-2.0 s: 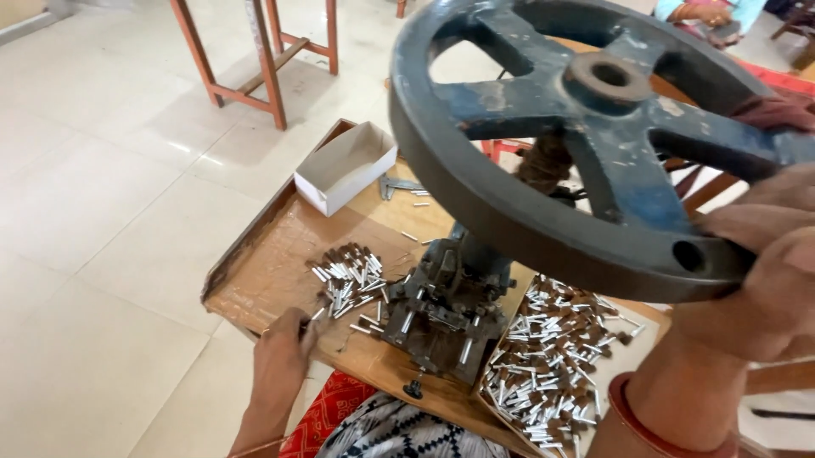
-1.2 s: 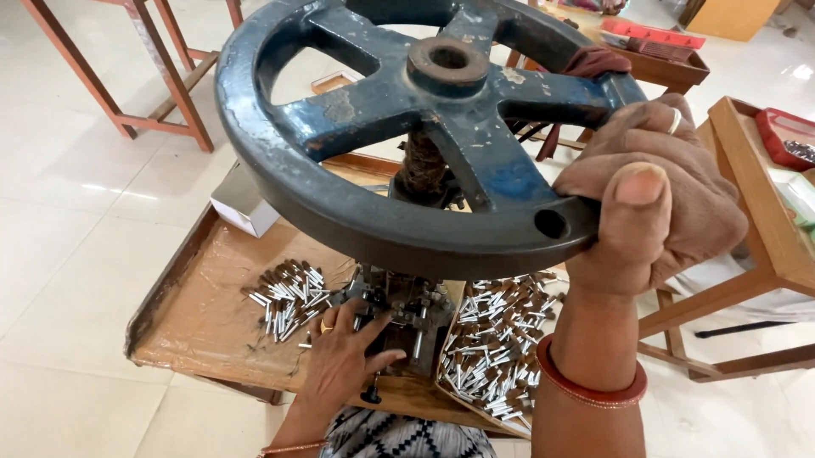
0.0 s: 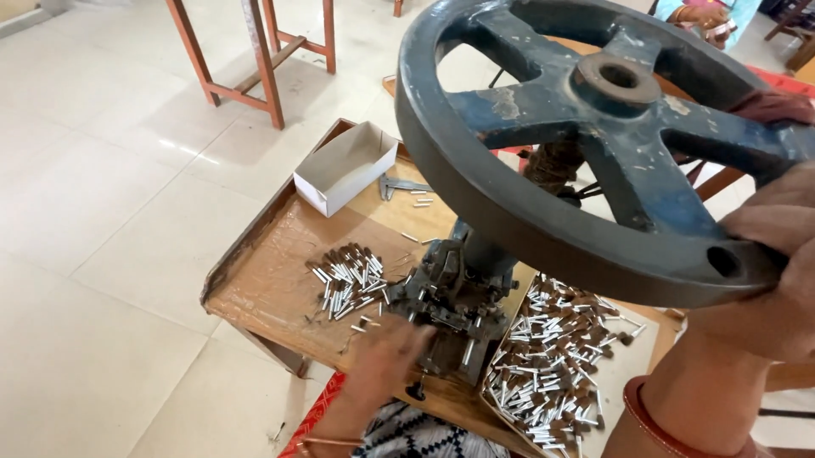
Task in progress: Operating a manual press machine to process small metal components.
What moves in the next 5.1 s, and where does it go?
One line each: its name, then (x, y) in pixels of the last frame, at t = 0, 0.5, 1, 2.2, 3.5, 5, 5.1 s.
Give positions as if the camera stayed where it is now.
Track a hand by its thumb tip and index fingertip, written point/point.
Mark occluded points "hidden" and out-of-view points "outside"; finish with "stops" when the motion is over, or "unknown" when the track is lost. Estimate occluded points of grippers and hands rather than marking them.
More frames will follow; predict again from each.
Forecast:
blue cast-iron press flywheel: (615, 88) (624, 76) (647, 80) hidden (664, 73) (660, 67) (662, 66)
left hand: (429, 333)/(415, 339) (393, 328)/(390, 318) (462, 344)/(447, 302) (414, 320)/(400, 331) (462, 349)/(453, 300) stops
right hand: (795, 240)/(729, 242) outside/(717, 221) outside/(718, 217) unknown

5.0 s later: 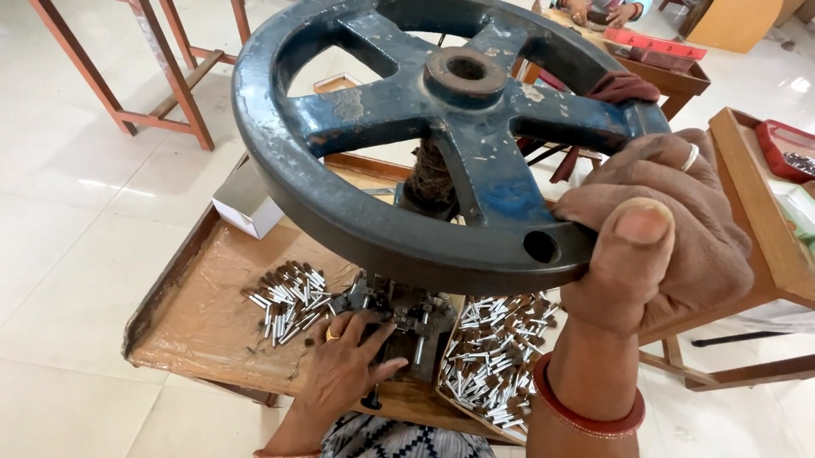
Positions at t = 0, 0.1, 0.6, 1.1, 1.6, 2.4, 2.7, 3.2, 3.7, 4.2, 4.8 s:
blue cast-iron press flywheel: (465, 80) (466, 79) (450, 92) (447, 87) (438, 91) (461, 87) (458, 83) (436, 74) (484, 77) (477, 77) (460, 77)
left hand: (404, 365)/(389, 322) (403, 364)/(391, 323) (401, 343)/(393, 329) (351, 345)/(346, 339) (321, 347)/(324, 329) (400, 364)/(390, 321) (403, 362)/(391, 321) (396, 342)/(394, 327) (297, 343)/(285, 333) (316, 347)/(316, 336) (393, 328)/(381, 322)
right hand: (649, 208)/(565, 214) (652, 205)/(567, 211) (564, 219)/(524, 229) (625, 213)/(565, 224) (603, 217)/(543, 219) (625, 224)/(557, 211) (605, 200)/(553, 213) (544, 253)/(535, 239) (581, 188)/(561, 213) unknown

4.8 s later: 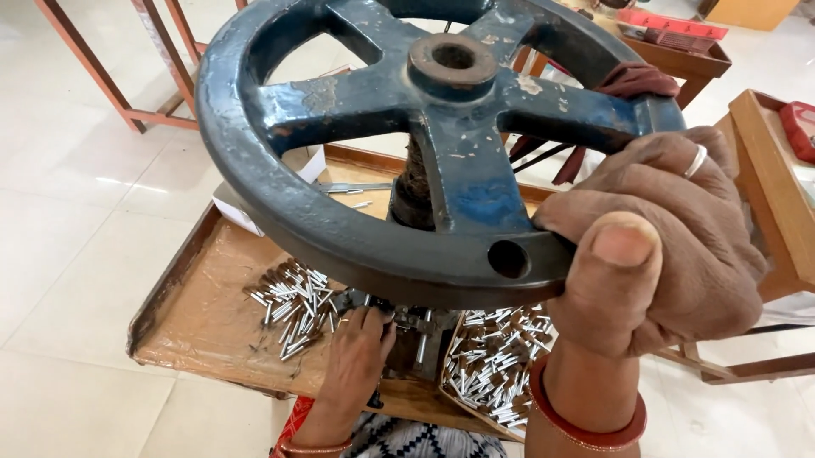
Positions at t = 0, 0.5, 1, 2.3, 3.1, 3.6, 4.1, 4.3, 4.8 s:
blue cast-iron press flywheel: (452, 69) (465, 56) (405, 78) (542, 169) (463, 87) (463, 86) (449, 93) (459, 86) (466, 99)
left hand: (394, 329)/(381, 323) (405, 361)/(392, 319) (400, 343)/(390, 321) (283, 381)/(249, 349) (286, 370)/(262, 338) (277, 355)/(275, 346) (356, 362)/(359, 344) (337, 357)/(339, 337) (346, 339)/(368, 333)
right hand: (628, 217)/(554, 205) (668, 216)/(575, 200) (442, 229)/(454, 236) (475, 296)/(501, 250) (537, 231)/(544, 217) (541, 241)/(550, 211) (669, 214)/(597, 187) (715, 179)/(624, 180) (698, 181)/(615, 197)

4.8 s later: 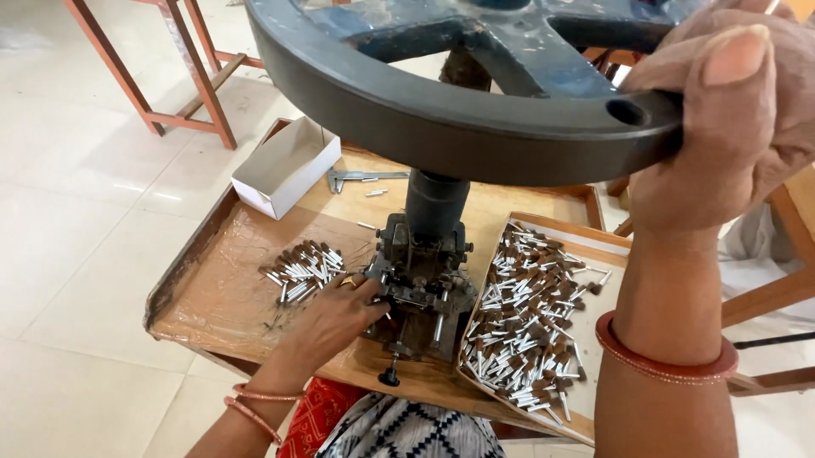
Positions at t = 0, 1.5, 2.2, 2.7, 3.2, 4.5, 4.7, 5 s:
blue cast-iron press flywheel: (499, 10) outside outside outside outside outside outside outside
left hand: (363, 307)/(385, 302) (429, 319)/(422, 291) (453, 343)/(438, 346) (334, 322)/(328, 316) (432, 331)/(407, 289) (446, 332)/(448, 320) (321, 321)/(315, 313) (306, 317)/(302, 308)
right hand: (741, 58)/(647, 111) (567, 48)/(570, 147) (695, 58)/(632, 98) (704, 59)/(653, 89) (791, 42)/(664, 80) unknown

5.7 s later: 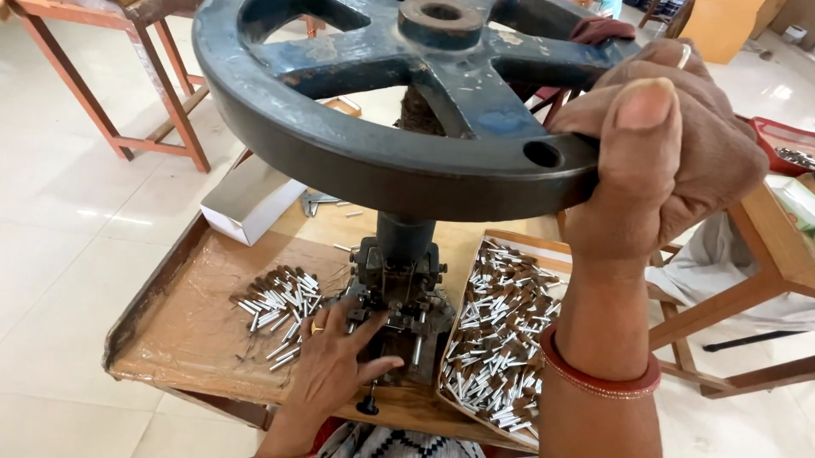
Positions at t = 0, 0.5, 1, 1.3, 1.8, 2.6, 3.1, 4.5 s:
blue cast-iron press flywheel: (441, 25) (417, 35) (450, 36) (442, 23) (438, 23) (408, 24) (436, 26) outside
left hand: (399, 359)/(380, 309) (397, 339)/(386, 322) (430, 361)/(420, 358) (259, 353)/(255, 352) (389, 330)/(374, 320) (398, 334)/(381, 317) (388, 336)/(379, 342) (394, 346)/(386, 309)
right hand: (650, 104)/(570, 120) (314, 104)/(388, 166) (622, 116)/(565, 148) (615, 125)/(567, 145) (680, 81)/(600, 121) (324, 118)/(392, 157) (630, 104)/(584, 149) (640, 71)/(576, 143)

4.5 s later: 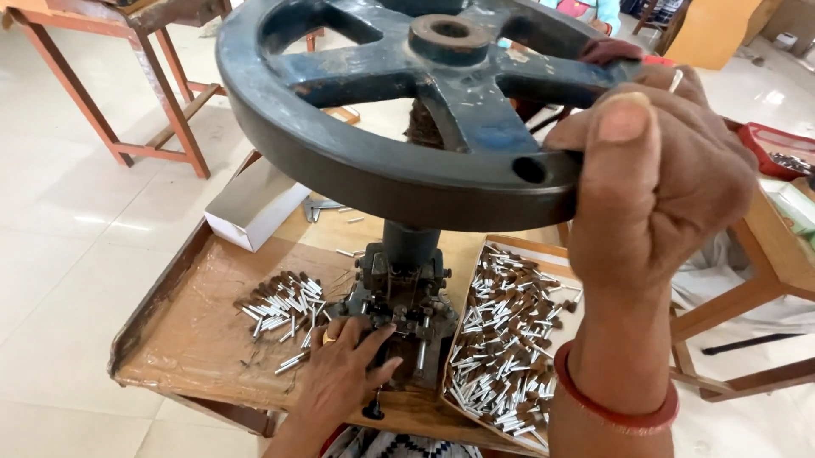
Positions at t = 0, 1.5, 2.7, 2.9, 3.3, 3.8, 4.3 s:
blue cast-iron press flywheel: (448, 42) (437, 70) (432, 75) (443, 78) (442, 59) (448, 66) (461, 66)
left hand: (396, 365)/(388, 328) (377, 350)/(373, 343) (394, 349)/(395, 333) (441, 372)/(454, 356) (285, 346)/(278, 342) (390, 341)/(383, 336) (372, 350)/(371, 342)
right hand: (619, 116)/(567, 174) (613, 147)/(549, 165) (571, 153)/(533, 177) (600, 137)/(538, 171) (601, 142)/(534, 165) (622, 140)/(554, 164) (628, 136)/(557, 160)

